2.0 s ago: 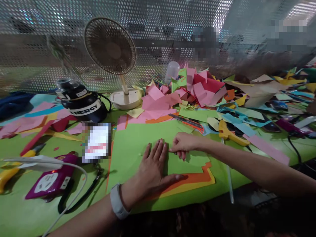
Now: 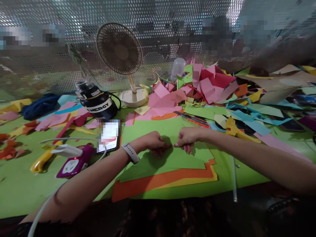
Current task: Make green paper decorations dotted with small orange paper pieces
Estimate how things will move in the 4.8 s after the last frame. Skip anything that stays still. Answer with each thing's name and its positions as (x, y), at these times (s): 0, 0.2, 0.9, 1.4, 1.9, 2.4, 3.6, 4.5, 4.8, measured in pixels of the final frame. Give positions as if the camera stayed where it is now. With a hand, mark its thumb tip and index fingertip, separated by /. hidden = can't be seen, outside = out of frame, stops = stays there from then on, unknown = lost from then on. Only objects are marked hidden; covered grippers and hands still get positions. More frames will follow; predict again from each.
left hand: (175, 149)/(164, 154) (173, 150)/(161, 155) (149, 153)/(135, 160) (148, 154)/(135, 160) (155, 144)/(153, 144) (162, 146)/(163, 147) (182, 163)/(176, 139) stops
right hand: (170, 149)/(183, 149) (169, 150)/(183, 149) (174, 150)/(189, 149) (193, 138)/(200, 140) (185, 143)/(183, 145) (185, 142)/(183, 143) (179, 140)/(179, 141) (175, 157)/(174, 141) (176, 158)/(174, 141)

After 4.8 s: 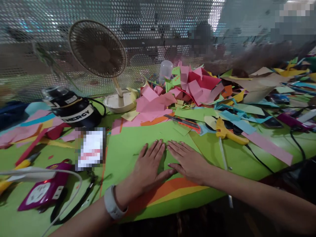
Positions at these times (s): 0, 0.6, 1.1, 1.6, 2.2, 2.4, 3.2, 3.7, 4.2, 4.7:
folded green paper: (166, 141) (163, 140) (166, 141) (168, 142) (165, 141) (170, 142) (165, 140) (154, 144) (162, 141) (160, 143)
left hand: (173, 171)/(167, 145) (174, 172)/(166, 144) (174, 171)/(166, 144) (174, 172)/(166, 145) (174, 172)/(166, 145) (173, 171)/(166, 145) (174, 172)/(166, 145) (152, 174)/(144, 147) (166, 150)/(154, 157) (164, 155)/(153, 157)
right hand: (169, 166)/(166, 148) (170, 165)/(166, 148) (170, 166)/(167, 148) (188, 159)/(187, 143) (165, 152)/(173, 155) (171, 150)/(180, 154) (167, 153)/(173, 154) (161, 153)/(174, 153) (162, 152)/(174, 154) (161, 155)/(173, 154)

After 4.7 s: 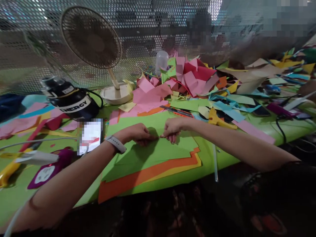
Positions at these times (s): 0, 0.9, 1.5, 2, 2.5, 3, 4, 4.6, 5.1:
folded green paper: (156, 130) (154, 131) (157, 128) (148, 125) (146, 132) (145, 126) (153, 127) (156, 126) (161, 133)
left hand: (160, 141)/(149, 144) (137, 139)/(123, 147) (153, 129)/(145, 139) (153, 120)/(149, 125) (149, 127)/(145, 131) (149, 128)/(147, 134) (158, 134)/(156, 141) (161, 136)/(160, 144) (161, 138)/(154, 150)
right hand: (157, 141)/(168, 140) (176, 132)/(183, 134) (169, 135)/(172, 134) (168, 109)/(170, 112) (158, 119)/(166, 127) (161, 144)/(146, 139) (154, 132)/(156, 132) (154, 130)/(158, 122) (154, 127)/(160, 129)

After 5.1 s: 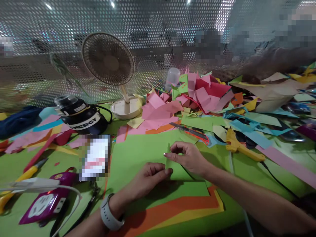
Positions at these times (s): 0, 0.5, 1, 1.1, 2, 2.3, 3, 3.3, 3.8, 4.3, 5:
folded green paper: (173, 163) (174, 163) (164, 152) (160, 149) (156, 146) (155, 145) (159, 144) (158, 151) (155, 152) (158, 148) (158, 148)
left hand: (173, 170)/(164, 184) (173, 168)/(157, 182) (164, 158)/(159, 171) (161, 156)/(160, 166) (156, 153)/(159, 159) (153, 151)/(155, 158) (156, 151)/(159, 154) (165, 161)/(163, 153) (165, 160)/(161, 151) (163, 160)/(159, 152) (164, 161)/(159, 154)
right hand: (164, 155)/(170, 156) (164, 153)/(171, 157) (170, 147)/(177, 157) (168, 153)/(173, 155) (169, 150)/(170, 152) (174, 142)/(167, 147) (168, 149)/(172, 154) (167, 152)/(170, 156) (166, 156)/(169, 158) (169, 151)/(172, 155) (167, 158)/(171, 158)

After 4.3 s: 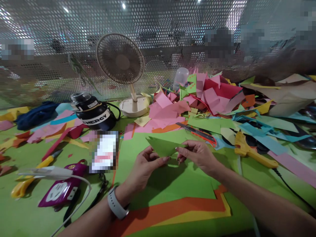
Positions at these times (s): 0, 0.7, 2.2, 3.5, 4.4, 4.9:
folded green paper: (164, 147) (164, 147) (165, 144) (164, 152) (167, 155) (167, 156)
left hand: (169, 159)/(165, 151) (170, 160)/(165, 153) (157, 146)/(158, 147) (160, 150)/(160, 151) (161, 153)/(161, 158) (161, 153)/(161, 158)
right hand: (175, 151)/(178, 154) (173, 157)/(177, 157) (176, 154)/(185, 160) (203, 128)/(199, 131) (206, 135)/(205, 133) (203, 129)/(204, 123)

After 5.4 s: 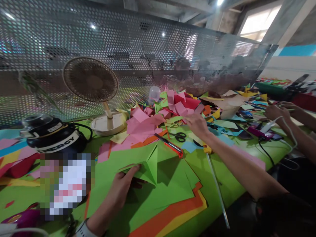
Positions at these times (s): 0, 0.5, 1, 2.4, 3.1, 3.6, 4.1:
folded green paper: (149, 167) (148, 166) (146, 162) (123, 153) (126, 152) stops
black scissors: (178, 136) (176, 137) (189, 142) (151, 169) (150, 172) stops
green paper offcut strip: (179, 120) (186, 121) stops
left hand: (142, 165)/(143, 172) (141, 165)/(141, 172) (138, 163)/(138, 169) (125, 159)/(127, 162) (129, 159)/(131, 161) stops
right hand: (187, 120)/(182, 118) (178, 138)/(178, 134) (188, 138)/(191, 138) (154, 182)/(157, 180) (152, 181)/(157, 183) stops

